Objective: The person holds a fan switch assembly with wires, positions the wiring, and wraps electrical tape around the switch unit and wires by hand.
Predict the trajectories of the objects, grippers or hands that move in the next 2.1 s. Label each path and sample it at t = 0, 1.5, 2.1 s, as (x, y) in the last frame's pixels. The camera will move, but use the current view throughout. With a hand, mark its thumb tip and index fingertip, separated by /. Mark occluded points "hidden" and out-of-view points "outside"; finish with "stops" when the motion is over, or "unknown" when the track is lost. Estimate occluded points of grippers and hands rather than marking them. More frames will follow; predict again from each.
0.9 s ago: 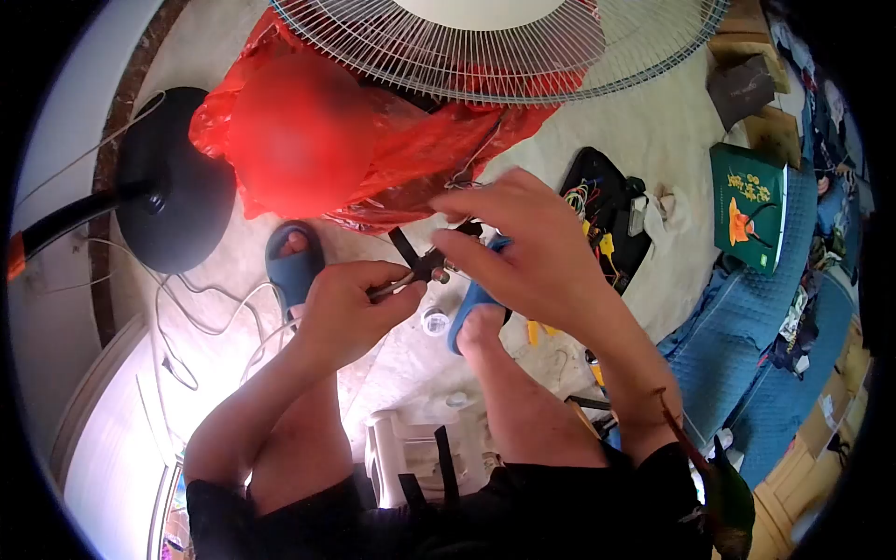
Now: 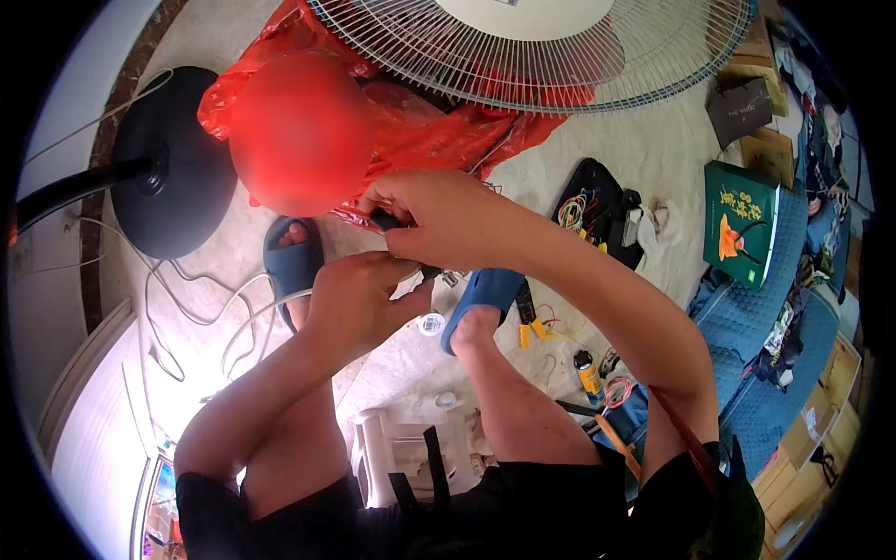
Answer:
black fan switch assembly with push buttons and wires: (437, 272) (441, 213) (462, 219)
roll of black electrical tape: (388, 221) (450, 292) (476, 278)
left hand: (425, 290)/(416, 270) (397, 261)/(392, 229) (418, 265)/(417, 238)
right hand: (401, 238)/(379, 208) (437, 320)/(462, 275) (444, 276)/(444, 269)

